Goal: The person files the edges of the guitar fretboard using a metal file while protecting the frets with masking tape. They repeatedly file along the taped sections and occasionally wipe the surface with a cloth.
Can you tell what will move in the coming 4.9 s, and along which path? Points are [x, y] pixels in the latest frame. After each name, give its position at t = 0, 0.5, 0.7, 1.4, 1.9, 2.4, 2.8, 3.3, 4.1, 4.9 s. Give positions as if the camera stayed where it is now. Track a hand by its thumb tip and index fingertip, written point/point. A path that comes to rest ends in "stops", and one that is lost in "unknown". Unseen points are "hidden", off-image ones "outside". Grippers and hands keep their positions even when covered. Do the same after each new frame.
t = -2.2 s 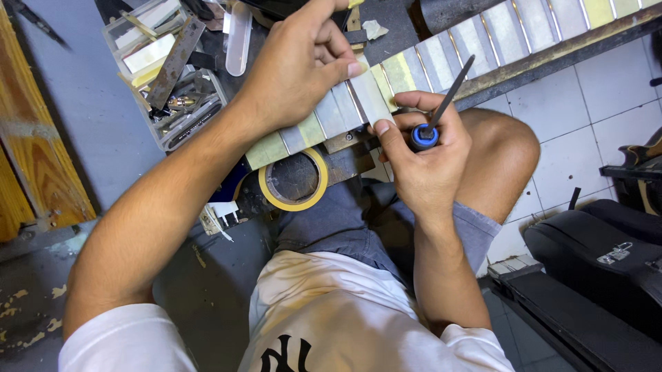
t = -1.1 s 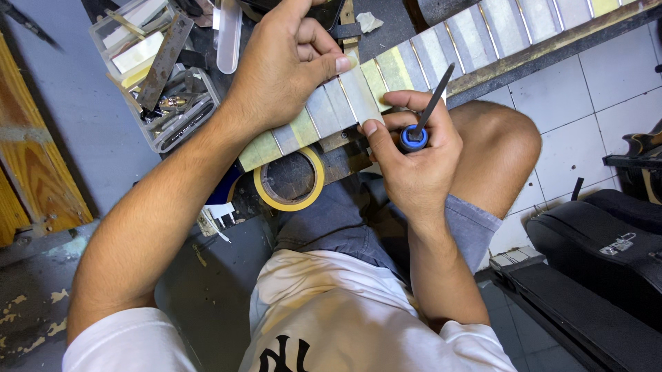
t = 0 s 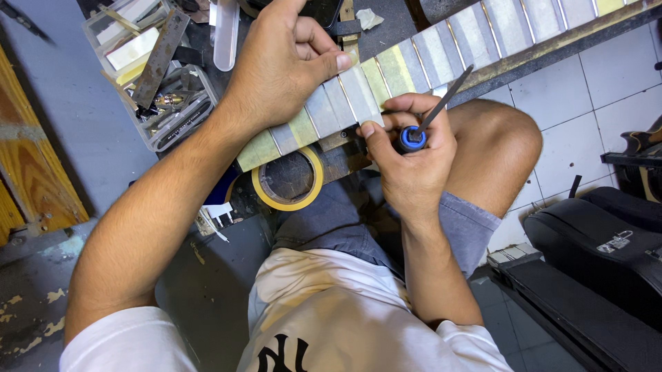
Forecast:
metal file with black and blue handle: [422, 126] [407, 132] [438, 161] [482, 174] [472, 157] [389, 169] [384, 166] [366, 137] [357, 127] [362, 122]
left hand: [353, 58]/[338, 9] [349, 53]/[331, 7] [361, 83]/[354, 55] [378, 122]/[375, 42] [380, 141]/[366, 41] [330, 137]/[318, 128] [332, 135]/[324, 129] [330, 134]/[324, 132] [314, 124]/[326, 134] [325, 126]/[330, 121]
right hand: [366, 122]/[393, 108] [366, 122]/[405, 92] [396, 139]/[434, 108] [439, 142]/[463, 122] [453, 201]/[535, 139] [413, 204]/[406, 164] [396, 213]/[391, 166] [378, 190]/[373, 140] [375, 185]/[375, 133] [379, 179]/[380, 130]

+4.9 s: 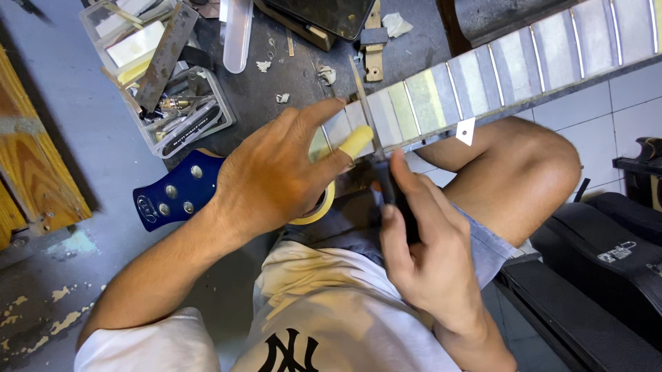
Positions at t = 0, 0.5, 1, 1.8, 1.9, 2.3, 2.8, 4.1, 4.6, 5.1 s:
metal file with black and blue handle: [380, 155] [381, 168] [395, 202] [395, 203] [397, 212] [398, 210] [391, 189] [377, 157] [391, 172] [377, 150]
left hand: [339, 152]/[345, 148] [342, 155]/[343, 148] [343, 154]/[346, 153] [347, 162]/[348, 151] [351, 163]/[348, 147] [348, 162]/[348, 148] [346, 161]/[354, 148] [337, 166]/[346, 148] [338, 159]/[348, 149] [338, 159]/[341, 159]
right hand: [394, 217]/[398, 164] [387, 226]/[394, 175] [400, 249]/[401, 212] [399, 254]/[403, 215] [400, 255]/[402, 220] [401, 254]/[402, 218] [399, 240]/[406, 191] [384, 218]/[389, 173] [397, 221]/[405, 176] [382, 214]/[392, 155]

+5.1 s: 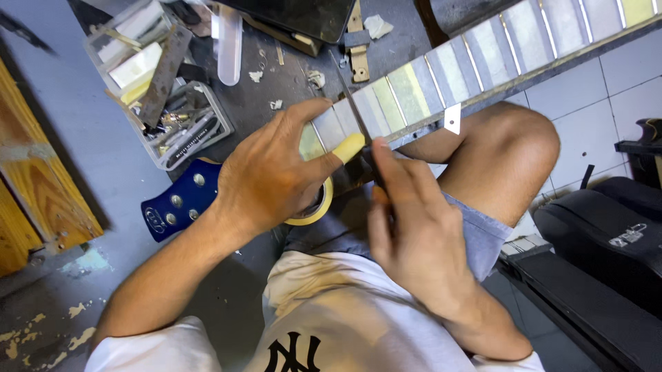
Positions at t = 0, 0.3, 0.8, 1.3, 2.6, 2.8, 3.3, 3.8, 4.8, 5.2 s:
metal file with black and blue handle: [368, 143] [382, 181] [390, 172] [375, 160] [373, 150] [402, 177] [389, 207] [396, 216] [377, 169] [374, 158]
left hand: [333, 156]/[336, 155] [337, 154]/[341, 147] [328, 152]/[336, 166] [326, 153]/[344, 159] [331, 158]/[326, 123] [321, 153]/[337, 156] [326, 154]/[348, 151] [345, 162]/[348, 144] [330, 155]/[351, 151] [328, 153]/[344, 148]
right hand: [379, 204]/[383, 146] [397, 230]/[401, 191] [400, 214]/[403, 173] [387, 213]/[386, 171] [391, 204]/[394, 156] [414, 225]/[418, 181] [395, 253]/[393, 218] [400, 256]/[400, 221] [386, 226]/[384, 182] [381, 220]/[381, 170]

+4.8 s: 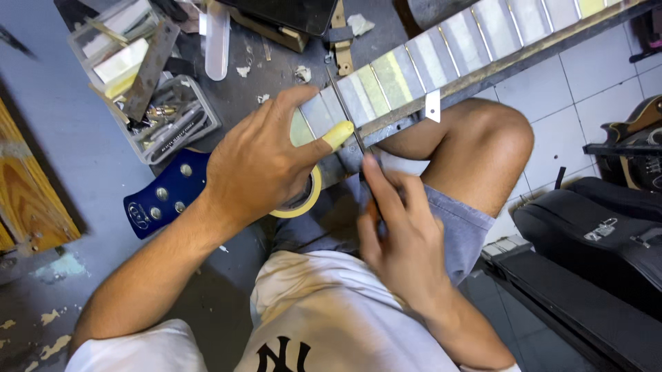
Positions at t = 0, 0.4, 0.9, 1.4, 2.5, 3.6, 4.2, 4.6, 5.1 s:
metal file with black and blue handle: [364, 151] [361, 142] [366, 171] [358, 134] [368, 152] [381, 193] [363, 154] [383, 197] [379, 181]
left hand: [318, 137]/[338, 132] [316, 136]/[332, 130] [313, 138]/[326, 138] [314, 140]/[337, 130] [315, 135]/[329, 135] [316, 130]/[334, 128] [320, 140]/[335, 128] [324, 136]/[337, 130] [314, 133]/[332, 131]
right hand: [375, 208]/[371, 162] [370, 204]/[369, 152] [378, 219]/[374, 182] [372, 194]/[372, 147] [382, 205]/[379, 164] [391, 239]/[381, 203] [370, 224]/[361, 169] [385, 242]/[378, 204] [385, 234]/[375, 187]

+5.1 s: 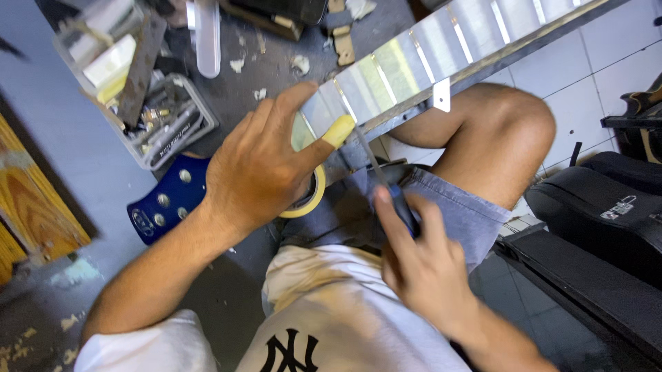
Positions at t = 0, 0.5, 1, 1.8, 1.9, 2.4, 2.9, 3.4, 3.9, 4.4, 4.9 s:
metal file with black and blue handle: [384, 182] [394, 199] [385, 183] [370, 148] [378, 142] [425, 206] [401, 187] [370, 148] [390, 203] [398, 199] [394, 199]
left hand: [314, 135]/[333, 132] [307, 143]/[330, 132] [315, 136]/[341, 123] [310, 143]/[332, 139] [316, 144]/[318, 147] [303, 149]/[324, 153] [317, 142]/[319, 148] [300, 144]/[335, 143] [303, 133]/[341, 134] [312, 130]/[329, 141] [324, 133]/[328, 130]
right hand: [392, 235]/[380, 189] [404, 240]/[399, 204] [398, 226]/[395, 188] [383, 207]/[383, 159] [393, 191]/[395, 147] [440, 250]/[448, 208] [414, 231]/[423, 190] [388, 196]/[383, 158] [404, 239]/[403, 204] [414, 236]/[411, 199] [406, 237]/[406, 196]

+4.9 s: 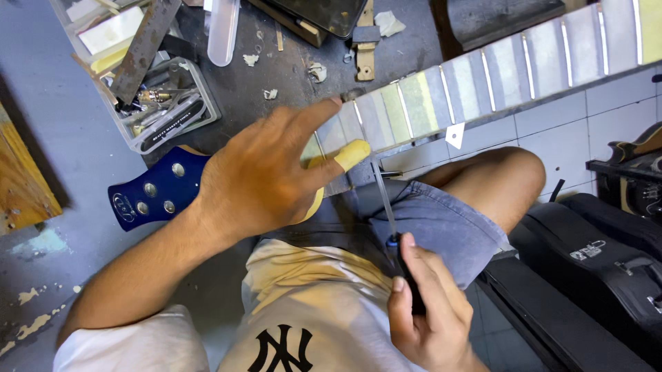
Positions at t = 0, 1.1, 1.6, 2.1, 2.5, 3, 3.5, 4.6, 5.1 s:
metal file with black and blue handle: [394, 234] [391, 226] [393, 220] [398, 192] [423, 191] [417, 156] [427, 182] [439, 215] [435, 222]
left hand: [335, 155]/[339, 153] [330, 156]/[343, 144] [335, 157]/[338, 145] [334, 154]/[330, 151] [341, 151]/[391, 135] [331, 163]/[386, 130] [326, 163]/[393, 127] [316, 167]/[389, 137] [316, 163]/[386, 140]
right hand: [401, 275]/[407, 233] [395, 260]/[401, 229] [401, 267]/[400, 226] [401, 238]/[407, 194] [424, 238]/[430, 207] [412, 215]/[424, 169] [427, 231]/[440, 190] [440, 250]/[448, 214] [443, 257]/[451, 218]

